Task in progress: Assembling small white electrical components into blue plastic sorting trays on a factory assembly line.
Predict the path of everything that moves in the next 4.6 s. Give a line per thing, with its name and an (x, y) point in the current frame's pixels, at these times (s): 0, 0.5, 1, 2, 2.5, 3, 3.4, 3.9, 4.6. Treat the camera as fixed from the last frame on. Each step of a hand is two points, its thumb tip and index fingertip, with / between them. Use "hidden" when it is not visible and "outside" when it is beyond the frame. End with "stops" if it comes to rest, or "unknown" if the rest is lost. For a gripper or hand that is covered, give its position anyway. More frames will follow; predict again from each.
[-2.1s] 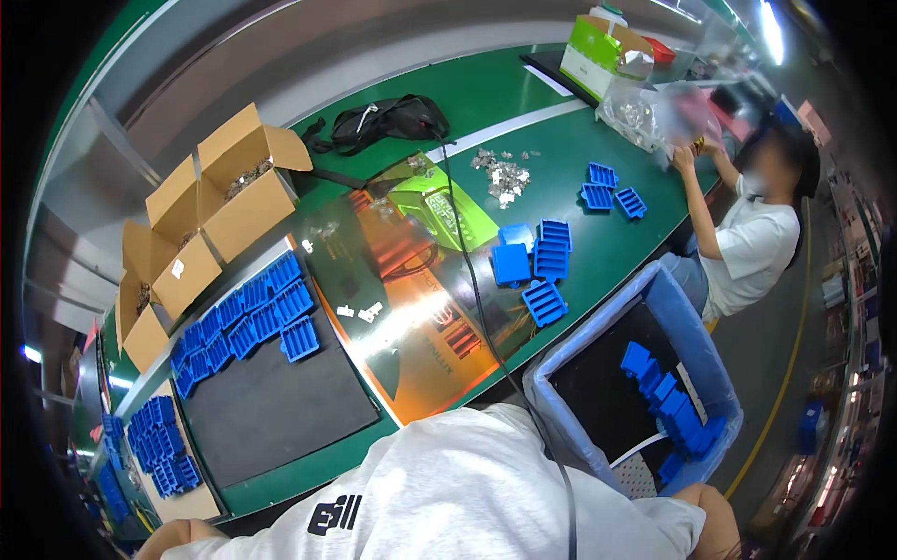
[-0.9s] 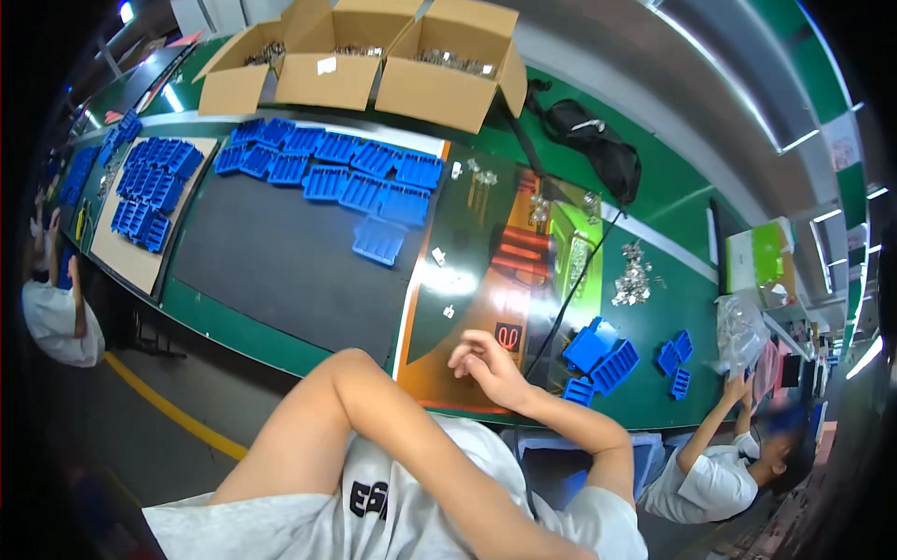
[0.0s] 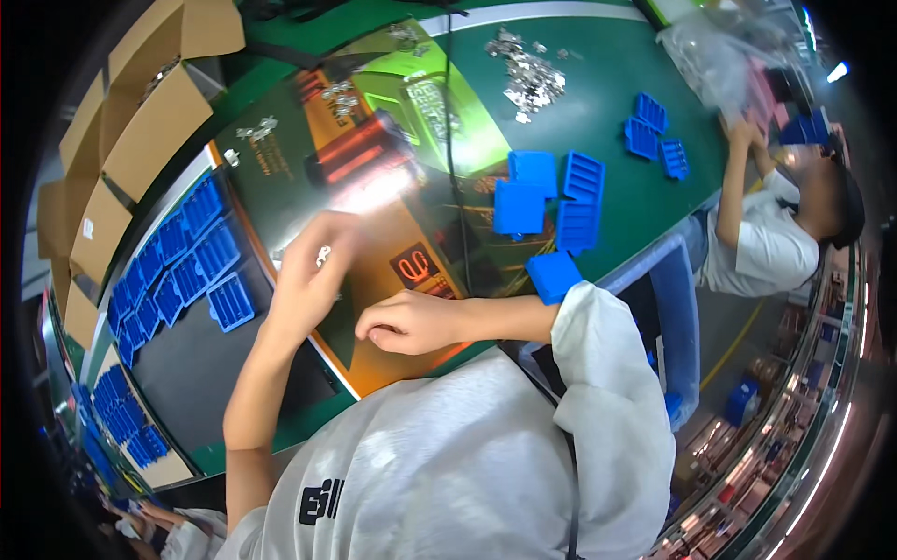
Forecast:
blue plastic slotted tray: (554, 276) (570, 276) (358, 169) (346, 253) (315, 259) (332, 258) (335, 261) (389, 238) (410, 206)
left hand: (355, 236)/(365, 231) (538, 285)/(561, 276) (333, 187)/(332, 201) (306, 276)/(315, 253) (266, 282)/(278, 263) (282, 283)/(297, 261) (287, 290)/(291, 268) (363, 244)/(369, 225) (382, 231)/(398, 245)
right hand: (376, 334)/(367, 333) (369, 345)/(357, 347) (417, 266)/(406, 265) (379, 255)/(396, 254) (369, 259)/(380, 255) (373, 258)/(381, 252) (372, 258)/(381, 252) (396, 225)/(391, 228) (441, 158)/(393, 204)

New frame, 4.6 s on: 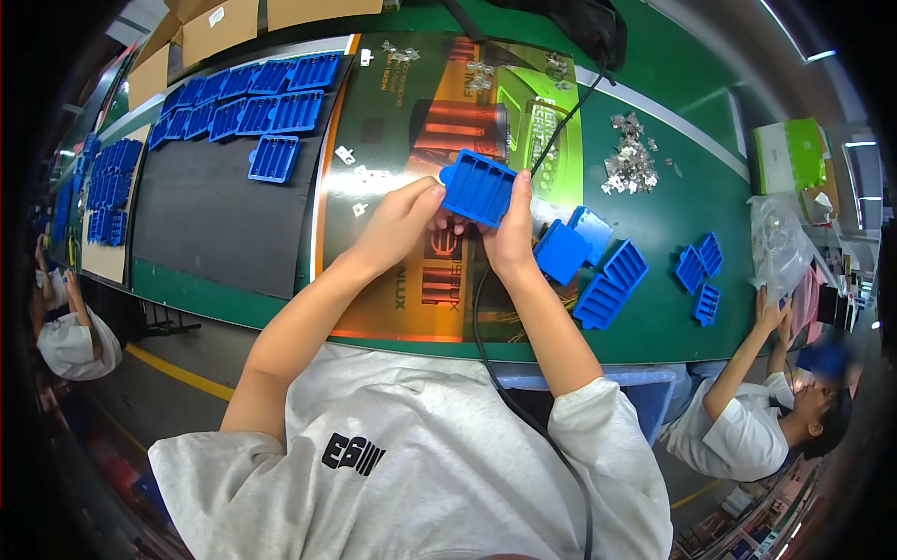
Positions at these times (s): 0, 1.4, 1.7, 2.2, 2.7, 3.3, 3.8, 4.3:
blue plastic slotted tray: (478, 188) (484, 189) (473, 184) (474, 182) (472, 182) (481, 183) (481, 189) (438, 185)
left hand: (441, 191)/(443, 214) (443, 139)/(442, 139) (546, 77)/(541, 68) (544, 76)/(539, 69) (546, 79)/(542, 72) (439, 162)/(451, 148) (431, 172)/(440, 157) (409, 174)/(418, 163)
right hand: (527, 169)/(463, 180) (539, 171)/(474, 160) (519, 166)/(468, 158) (518, 163)/(455, 160) (519, 162)/(458, 158) (542, 162)/(462, 155) (516, 177)/(485, 155) (466, 178)/(461, 161)

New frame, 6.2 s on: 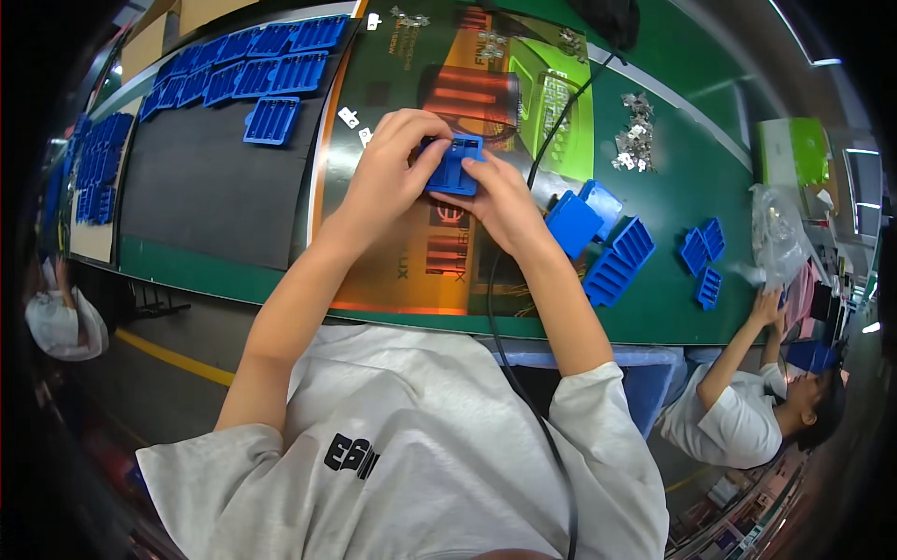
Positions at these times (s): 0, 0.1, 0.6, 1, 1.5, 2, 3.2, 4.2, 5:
blue plastic slotted tray: (454, 164) (455, 168) (453, 169) (459, 174) (467, 180) (469, 161) (473, 133) (460, 148) (452, 151)
left hand: (441, 146)/(442, 134) (447, 147)/(448, 135) (450, 149)/(452, 138) (461, 155)/(466, 140) (470, 166)/(474, 150) (456, 98)/(458, 95) (395, 286)/(413, 244) (409, 128)/(412, 117) (411, 139)/(413, 131)
right hand: (468, 159)/(449, 146) (467, 162)/(449, 147) (461, 163)/(446, 148) (488, 153)/(458, 146) (484, 155)/(468, 153) (499, 142)/(469, 136) (490, 136)/(477, 123) (492, 127)/(465, 125) (449, 175)/(459, 143)

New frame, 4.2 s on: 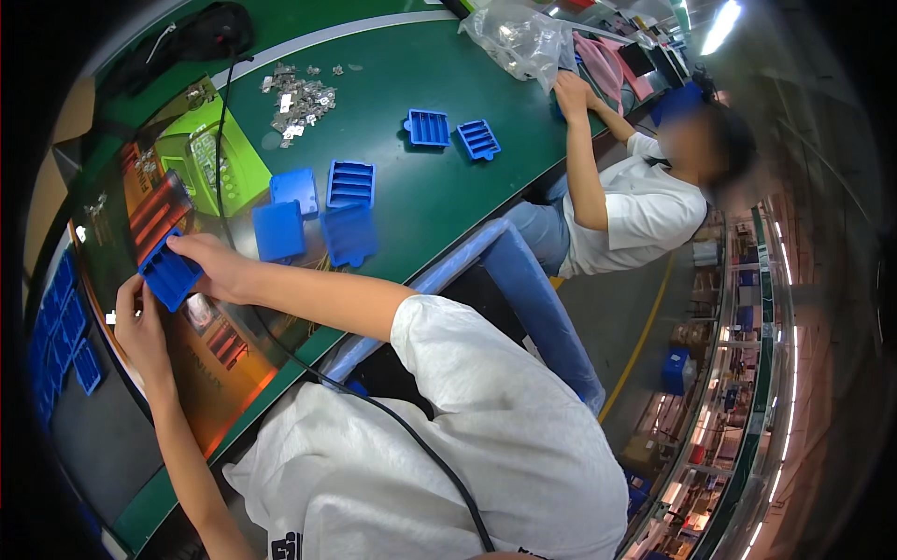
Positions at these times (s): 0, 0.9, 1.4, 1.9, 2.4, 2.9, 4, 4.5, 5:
blue plastic slotted tray: (171, 270) (176, 273) (186, 271) (185, 273) (185, 271) (185, 276) (184, 273) (182, 289) (177, 287)
small metal contact with tab: hidden hidden (154, 281) (157, 276) (158, 274) hidden (198, 264) (199, 287) (195, 288)
left hand: (145, 288)/(142, 278) (149, 296)/(147, 288) (152, 286)/(149, 280) (153, 286)/(150, 276) (155, 285)/(151, 273) (155, 285)/(152, 277) (150, 286)/(162, 284) (143, 294)/(161, 284) (145, 289)/(160, 274)
right hand: (173, 234)/(162, 251) (187, 292)/(177, 261) (183, 250)/(176, 265) (182, 250)/(175, 264) (180, 255)/(174, 266) (179, 269)/(176, 270) (184, 286)/(166, 259) (188, 293)/(159, 269) (196, 288)/(160, 266)

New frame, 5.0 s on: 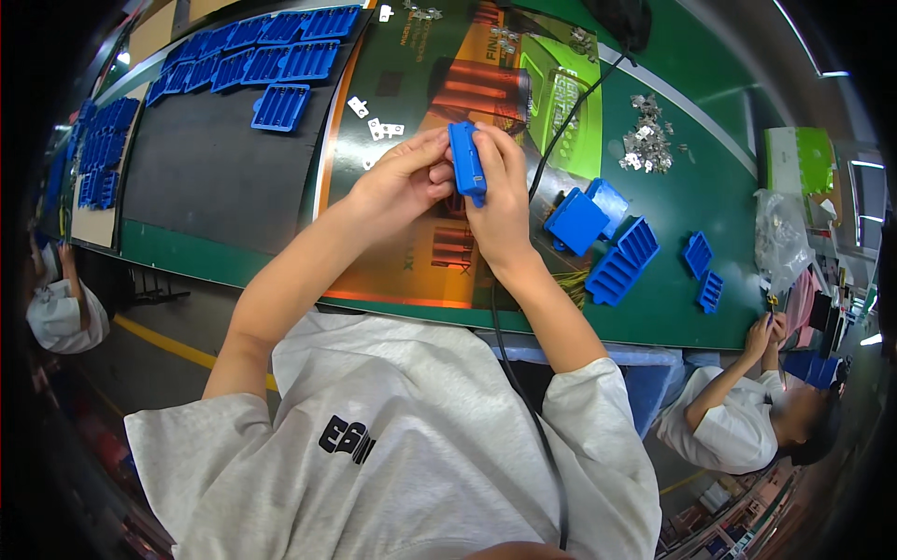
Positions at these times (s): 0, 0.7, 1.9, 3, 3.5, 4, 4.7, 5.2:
blue plastic slotted tray: (467, 162) (468, 164) (490, 145) (500, 145) (503, 142) (510, 141) (498, 146) (459, 163)
small silver contact plate: hidden hidden hidden (452, 123) (443, 140) (440, 145) (435, 140) (428, 140)
left hand: (442, 131)/(464, 136) (442, 132)/(453, 145) (420, 72)/(420, 77) (439, 121)/(443, 119) (435, 142)/(434, 131) (435, 140)/(435, 132) (421, 136)/(419, 126) (426, 132)/(434, 124)
right hand: (470, 178)/(475, 133) (464, 176)/(474, 133) (479, 146)/(471, 139) (504, 136)/(485, 122) (512, 132)/(483, 122) (521, 131)/(489, 124) (525, 130)/(473, 124) (505, 131)/(442, 141)

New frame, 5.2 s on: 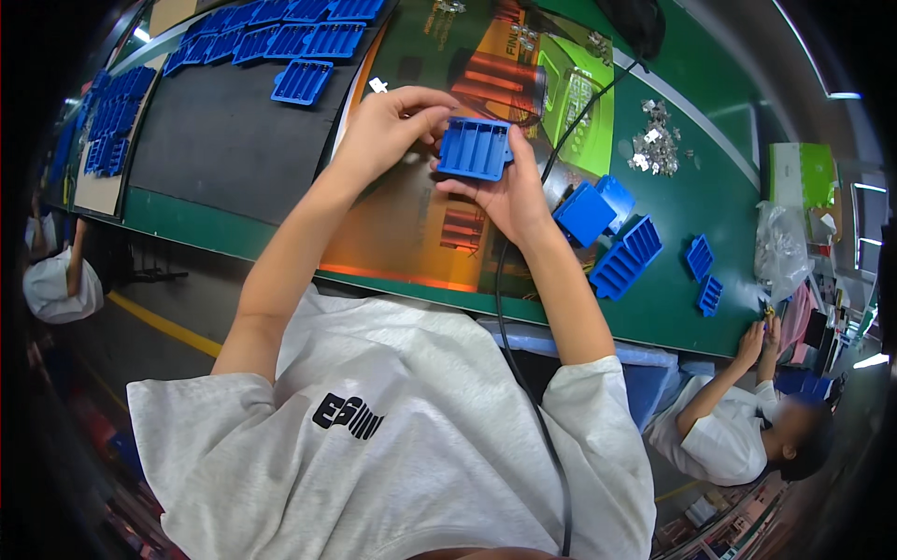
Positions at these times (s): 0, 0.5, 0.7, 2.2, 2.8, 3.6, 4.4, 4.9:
left hand: (445, 116)/(452, 109) (456, 133)/(461, 124) (454, 135)/(458, 126) (457, 134)/(459, 124) (452, 131)/(457, 123) stops
right hand: (521, 121)/(459, 127) (509, 132)/(455, 135) (505, 135)/(451, 138) (489, 143)/(459, 142) (486, 145)/(457, 145) (487, 143)/(455, 146) (504, 133)/(458, 138) (507, 133)/(454, 138)

